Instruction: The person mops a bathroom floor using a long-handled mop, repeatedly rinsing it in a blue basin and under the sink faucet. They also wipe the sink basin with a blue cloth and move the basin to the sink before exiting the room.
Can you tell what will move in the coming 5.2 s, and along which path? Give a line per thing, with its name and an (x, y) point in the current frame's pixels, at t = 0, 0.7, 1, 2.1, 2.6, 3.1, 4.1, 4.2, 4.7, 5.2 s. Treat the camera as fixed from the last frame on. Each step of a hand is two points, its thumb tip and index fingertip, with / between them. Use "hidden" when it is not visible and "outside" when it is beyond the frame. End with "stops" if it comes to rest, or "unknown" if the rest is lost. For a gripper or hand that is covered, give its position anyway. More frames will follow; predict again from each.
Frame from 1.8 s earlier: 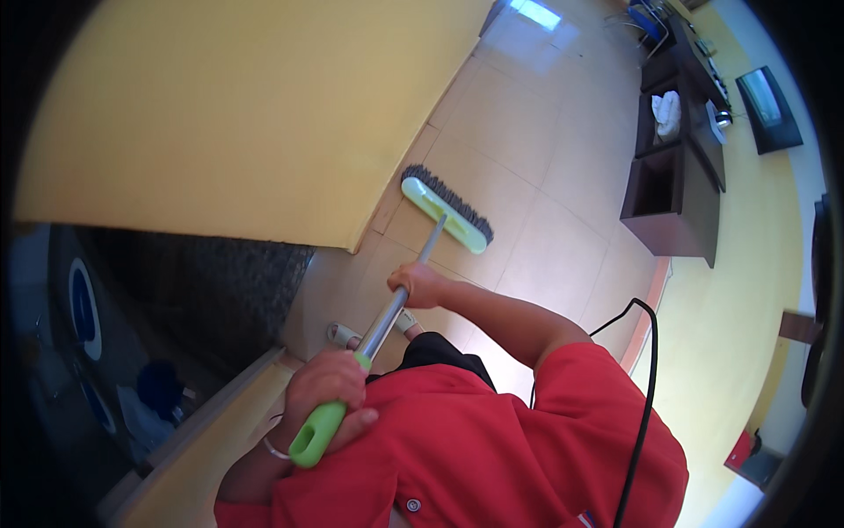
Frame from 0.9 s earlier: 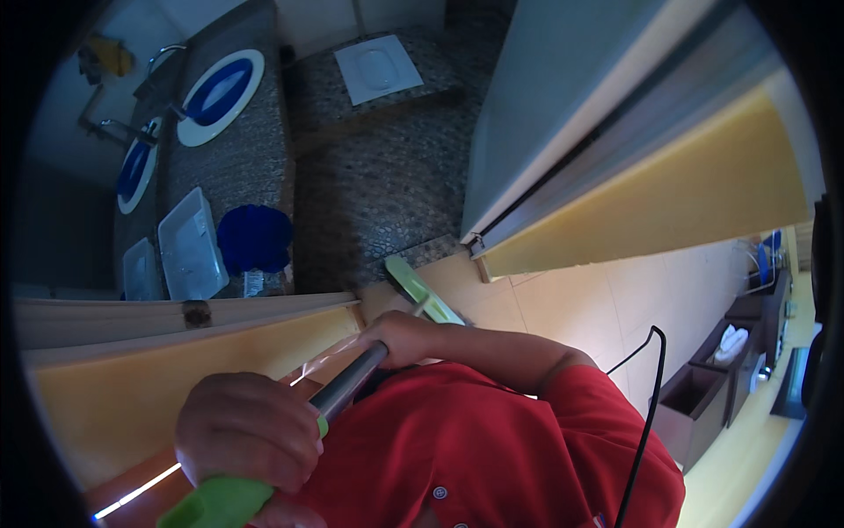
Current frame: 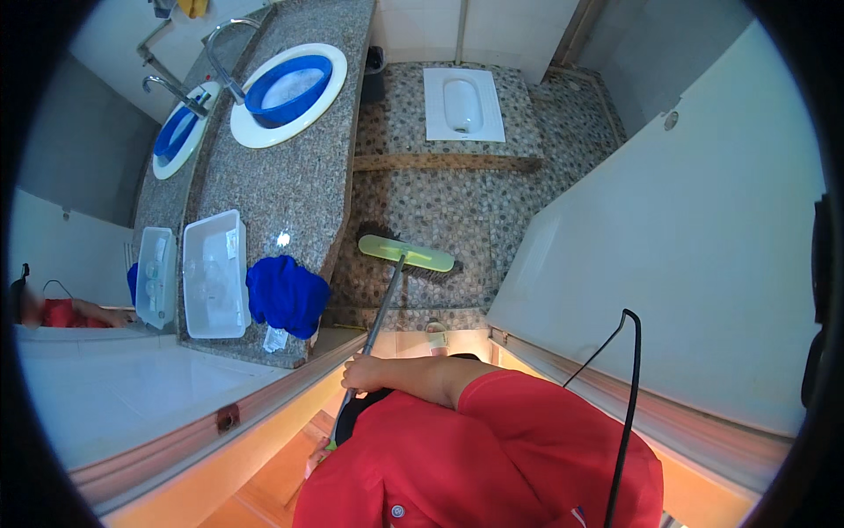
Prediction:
long-handled green floor brush: (393, 282) (364, 227) (356, 178) (438, 148) (453, 176) (482, 214) (484, 257) (482, 255) (508, 223) (482, 222)
round blue plastic basin: (289, 90) (289, 90) (289, 90) (289, 82) (287, 98) (322, 88) (368, 110) (360, 119) (276, 169) (259, 165)
white door with vent: (666, 251) (681, 231) (693, 254) (671, 334) stops
left hand: (333, 450)/(328, 448) (318, 308)/(316, 298) (310, 207)/(313, 200) (288, 109)/(302, 131) (283, 132)/(286, 136) (297, 138)/(296, 136) (334, 151)/(334, 146) (328, 163)/(328, 160) (264, 222)/(268, 221) (406, 253)/(410, 204)
right hand: (360, 391)/(355, 384) (534, 295)/(538, 277) (570, 304)/(576, 293) (481, 145)/(477, 152) (491, 196)/(484, 203) (512, 236)/(508, 242) (513, 296)/(508, 304) (519, 292)/(514, 301) (561, 240)/(553, 247) (475, 225)/(473, 230)

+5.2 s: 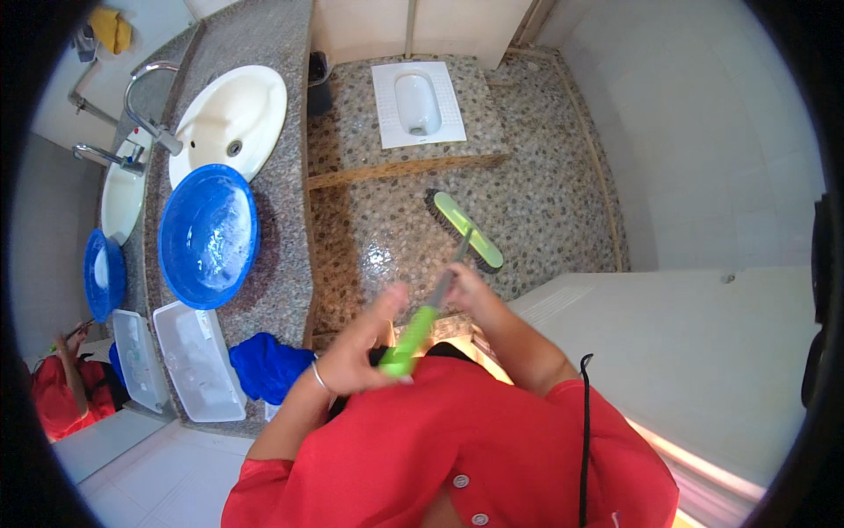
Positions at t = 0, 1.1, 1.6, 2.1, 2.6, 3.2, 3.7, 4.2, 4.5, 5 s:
long-handled green floor brush: (458, 257) (423, 218) (342, 280) (444, 287) (468, 271) (355, 333) (463, 276) (515, 231) (408, 220) (417, 190)
left hand: (399, 365)/(391, 301) (340, 317)/(326, 330) (283, 425)/(288, 430) (330, 462)/(318, 452) (387, 375)/(375, 375) (204, 505)/(223, 489) (279, 441)/(266, 436) (438, 312)/(429, 305) (207, 334)/(205, 325) (222, 242)/(219, 254)
right hand: (451, 263)/(449, 267) (395, 251)/(398, 247) (328, 330)/(327, 318) (419, 336)/(422, 329) (444, 289)/(448, 287) (319, 382)/(320, 374) (418, 333)/(419, 326) (484, 267)/(486, 260) (363, 273)/(361, 267) (370, 244)/(370, 239)

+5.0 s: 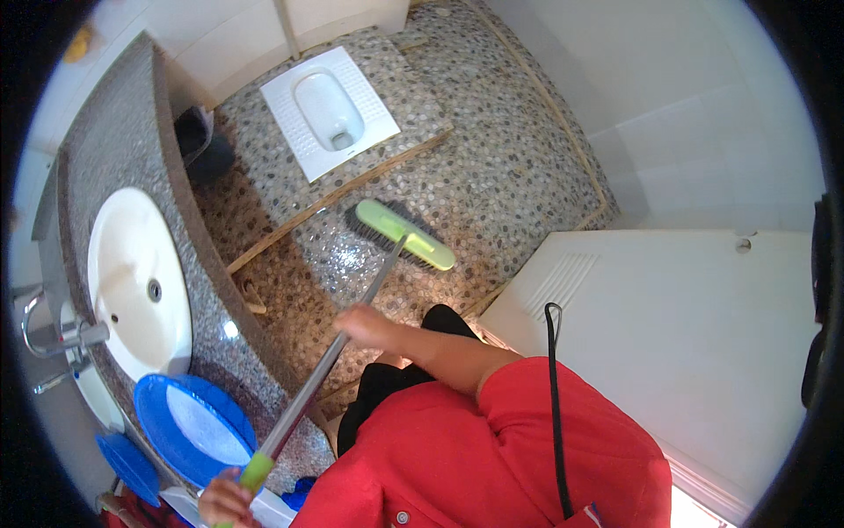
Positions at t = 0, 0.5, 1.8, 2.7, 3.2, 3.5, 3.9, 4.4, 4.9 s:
long-handled green floor brush: (378, 277) (546, 164) (620, 109) outside outside outside (509, 35) (479, 49) (496, 49)
left hand: (241, 521)/(243, 518) (496, 223)/(482, 222) (614, 28)/(608, 27) outside outside outside (616, 40)/(608, 52) (552, 145)/(544, 152) (572, 115)/(568, 125)
right hand: (350, 336)/(347, 331) (495, 202)/(499, 196) (576, 133)/(579, 132) outside (472, 19)/(473, 11) (488, 39)/(491, 32) (488, 106)/(487, 99) (482, 104)/(478, 104) (493, 113)/(488, 110)

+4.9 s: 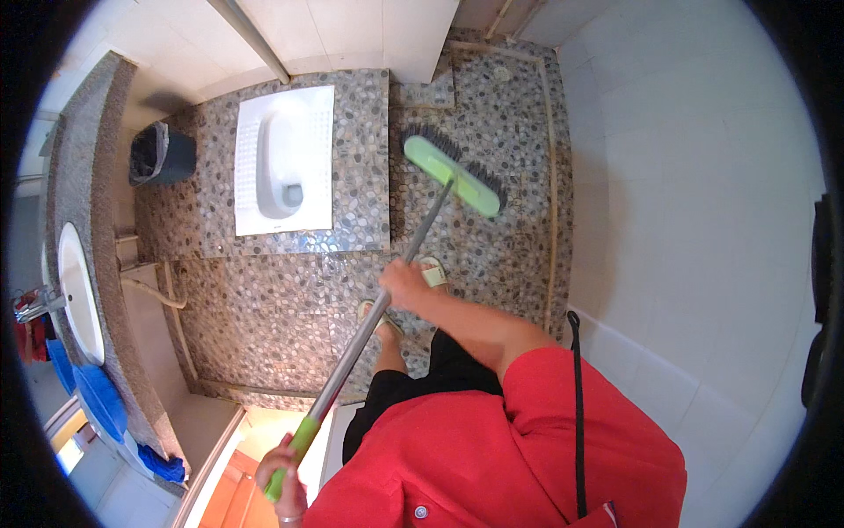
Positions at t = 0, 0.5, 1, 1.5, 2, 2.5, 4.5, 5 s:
long-handled green floor brush: (425, 231) (422, 269) (508, 167) (382, 266) (275, 315) (228, 186) (165, 287) (134, 201)
left hand: (295, 467)/(290, 467) (272, 488)/(268, 483) (414, 282)/(408, 278) outside outside (183, 428)/(185, 412) (190, 524)/(178, 501) (123, 404)/(112, 382)
right hand: (391, 296)/(388, 288) (383, 329)/(381, 327) (485, 197)/(487, 192) (331, 345)/(340, 338) (275, 393)/(269, 386) (270, 227)/(269, 220) (186, 382)/(184, 381) (161, 256)/(157, 252)

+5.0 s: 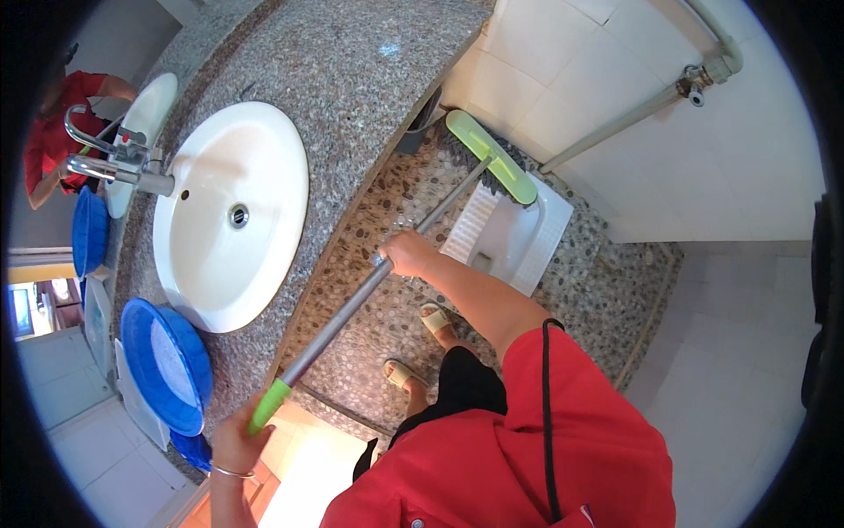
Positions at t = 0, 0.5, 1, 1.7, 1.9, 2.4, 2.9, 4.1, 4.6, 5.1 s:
long-handled green floor brush: (442, 207) (410, 227) (409, 200) (424, 250) (408, 318) (420, 383) (493, 330) (562, 274) (593, 279) (578, 254)
left hand: (274, 434)/(262, 397) (252, 501)/(236, 466) (292, 446)/(275, 410) (316, 521)/(301, 484) outside outside (338, 491)/(334, 462) unknown
right hand: (396, 270)/(389, 259) (349, 320)/(343, 313) (372, 271)/(367, 266) (383, 346)/(379, 338) (360, 407)/(357, 400) (358, 438)/(355, 431) (451, 343)/(452, 338) (462, 340)/(484, 334) (603, 176)/(622, 151) (686, 56)/(706, 77)

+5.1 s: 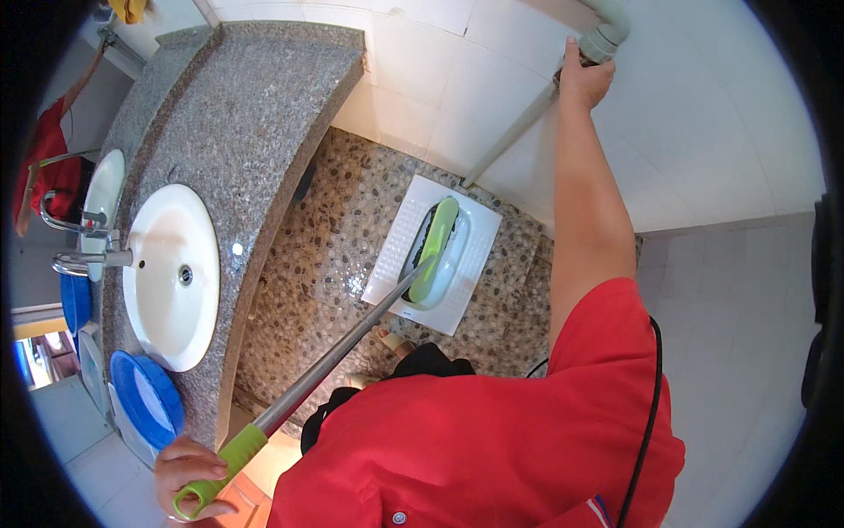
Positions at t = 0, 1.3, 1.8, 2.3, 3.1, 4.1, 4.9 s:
long-handled green floor brush: (385, 305) (349, 265) (353, 275) (356, 251) (346, 247) (352, 260) (363, 260)
left hand: (240, 509)/(215, 467) (253, 297)/(265, 294) (201, 314)/(219, 327) (238, 245)/(250, 263) (232, 239)/(240, 247) (276, 285)/(268, 279) (309, 292)/(304, 281)
right hand: (566, 41)/(600, 57) (577, 54)/(618, 72) (575, 55)/(614, 71) (575, 54)/(615, 71) (578, 56)/(617, 76) (581, 53)/(615, 61) (579, 52)/(611, 60)

